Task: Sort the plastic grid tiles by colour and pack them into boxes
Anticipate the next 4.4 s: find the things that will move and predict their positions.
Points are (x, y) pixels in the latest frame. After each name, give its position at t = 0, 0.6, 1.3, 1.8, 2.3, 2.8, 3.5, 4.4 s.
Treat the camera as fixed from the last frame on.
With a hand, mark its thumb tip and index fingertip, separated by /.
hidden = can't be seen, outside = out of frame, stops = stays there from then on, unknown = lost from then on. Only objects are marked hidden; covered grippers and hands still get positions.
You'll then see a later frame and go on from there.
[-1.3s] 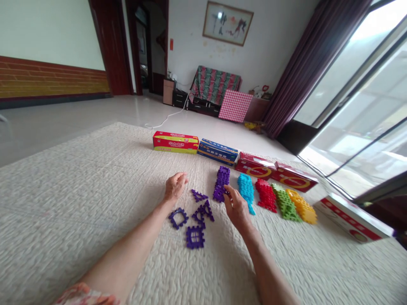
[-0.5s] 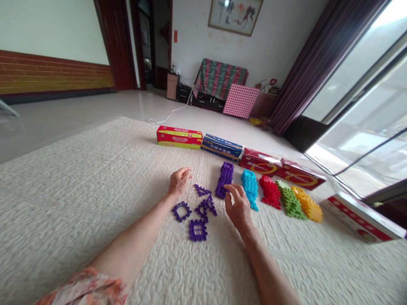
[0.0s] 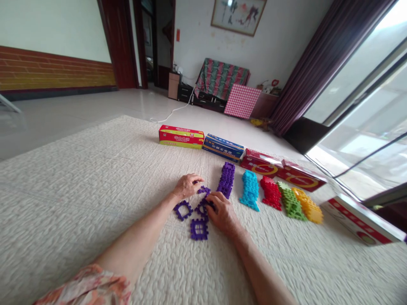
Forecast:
purple square tile with round hole: (183, 210) (183, 210) (210, 200) (225, 198) (224, 195) (224, 195) hidden hidden
purple square window tile: (199, 229) (199, 229) (199, 229) (199, 229) (199, 229) (199, 229) (198, 228) (216, 207)
purple triangle tile: (209, 202) (204, 191) stops
left hand: (200, 183)/(205, 183) (193, 172)/(196, 171) (189, 169)/(192, 168) (191, 170)/(193, 169) stops
right hand: (209, 206)/(205, 201) (200, 214)/(192, 206) (207, 209)/(208, 190) (220, 200)/(228, 191) (221, 194)/(231, 189) (220, 194)/(232, 190) (203, 228)/(201, 216) (219, 217)/(216, 201)

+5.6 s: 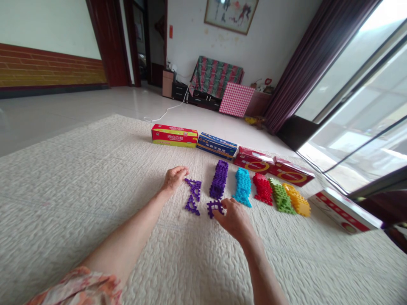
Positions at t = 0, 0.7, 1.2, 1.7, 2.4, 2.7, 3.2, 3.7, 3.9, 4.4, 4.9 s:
purple square window tile: (215, 208) (217, 200) (216, 195) hidden hidden hidden hidden hidden hidden hidden hidden
purple triangle tile: (196, 190) (196, 190) (196, 190) (196, 190) (197, 192) (197, 192) (205, 186) (204, 185) (208, 187) (216, 196) (214, 199)
left hand: (187, 171)/(189, 170) (187, 171)/(189, 170) (187, 172)/(190, 172) (191, 183)/(199, 182) (188, 184)/(197, 183) (186, 179)/(193, 177) (199, 179)/(195, 188) (198, 185)/(197, 190) (198, 186)/(198, 189) (202, 185)/(203, 187) (194, 175)/(195, 177)
right hand: (217, 210)/(221, 211) (220, 208)/(216, 196) (217, 200)/(216, 190) (203, 204)/(198, 197) (197, 199)/(197, 186) (198, 199)/(198, 185) (208, 191)/(203, 181) (209, 193)/(205, 179) (210, 189)/(210, 180) (222, 196)/(218, 189) (223, 199)/(217, 194)

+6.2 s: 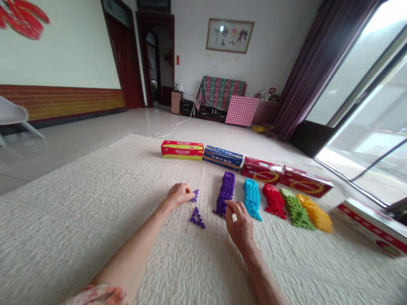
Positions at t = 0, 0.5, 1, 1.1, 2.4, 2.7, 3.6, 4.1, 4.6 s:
purple triangle tile: (195, 196) (218, 200) (225, 212) (223, 213) (224, 216) (224, 216) hidden hidden hidden
purple triangle tile: (197, 219) (197, 219) (197, 219) (197, 219) (195, 220) (196, 219) (212, 208) (222, 213) (222, 214)
left hand: (192, 194)/(191, 197) (215, 202)/(213, 203) (205, 193)/(204, 198) (204, 193)/(203, 198) (193, 212)/(198, 215) (193, 209)/(198, 212) (207, 208)/(208, 209) (214, 214)/(220, 216) (215, 211)/(220, 211)
right hand: (229, 209)/(225, 203) (219, 208)/(220, 202) (232, 209)/(227, 206) (228, 212)/(222, 209) (219, 216)/(214, 212) (202, 231)/(196, 221) (232, 208)/(227, 204) (229, 211)/(226, 208) (227, 210)/(225, 206)

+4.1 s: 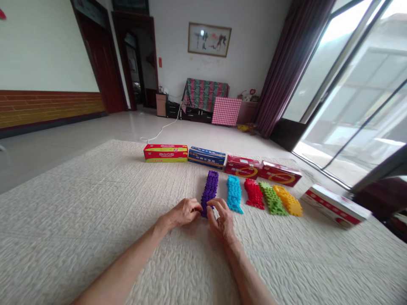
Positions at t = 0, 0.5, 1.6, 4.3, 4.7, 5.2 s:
red and yellow cardboard box: (166, 152) (166, 152) (165, 153) (143, 195) (145, 193) (146, 190)
left hand: (197, 212)/(203, 214) (199, 210)/(204, 209) (166, 158)/(169, 160) (137, 167)/(139, 164) (124, 168)/(126, 160) (124, 172)/(127, 165)
right hand: (211, 207)/(208, 205) (210, 207)/(207, 204) (185, 176)/(180, 164) (180, 216)/(171, 201) (180, 217)/(172, 203) (179, 216)/(172, 205)

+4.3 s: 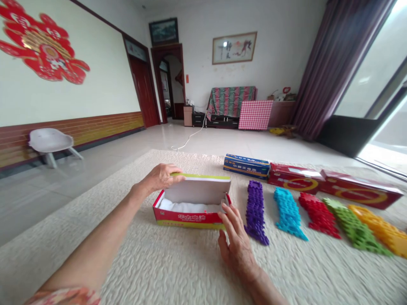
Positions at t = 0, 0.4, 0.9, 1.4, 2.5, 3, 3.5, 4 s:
red and yellow cardboard box: (192, 206) (190, 202) (192, 194) (188, 199) (186, 207) (182, 206) (189, 201) (196, 210)
left hand: (182, 175)/(182, 173) (169, 176)/(168, 168) (168, 180)/(170, 173) (167, 181)/(170, 175) (173, 179)/(175, 174) (171, 183)/(172, 170) (175, 184)/(177, 174) (186, 198)/(193, 195)
right hand: (227, 232)/(218, 215) (227, 233)/(218, 216) (227, 233)/(218, 218) (229, 237)/(219, 222) (230, 232)/(220, 220) (227, 239)/(219, 236) (231, 236)/(222, 224) (233, 237)/(223, 226)

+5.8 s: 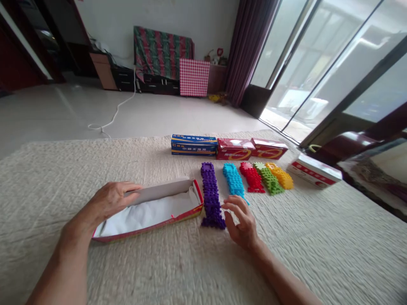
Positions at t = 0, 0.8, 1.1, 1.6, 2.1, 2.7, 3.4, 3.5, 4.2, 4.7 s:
red and yellow cardboard box: (151, 211) (150, 211) (152, 210) (154, 209) (153, 208) (154, 208) (156, 206) stops
small stack of purple tiles: (213, 221) (213, 219) (213, 219) (206, 229) (204, 244) (204, 243) (204, 242) (203, 240) (126, 216) (123, 223)
left hand: (137, 194)/(143, 190) (138, 193)/(143, 189) (138, 193)/(144, 189) (137, 192)/(145, 189) (137, 193)/(143, 190) (139, 193)/(143, 190) (134, 191)/(140, 187) (130, 190)/(135, 185) (116, 191)/(127, 191) (116, 192)/(127, 191)
right hand: (228, 213)/(222, 208) (218, 221)/(215, 208) (219, 221)/(216, 211) (216, 233)/(213, 229) (211, 256)/(202, 230) (213, 253)/(200, 226) (210, 246)/(198, 234) (211, 244)/(199, 235) (135, 220)/(125, 218) (132, 223)/(128, 221)

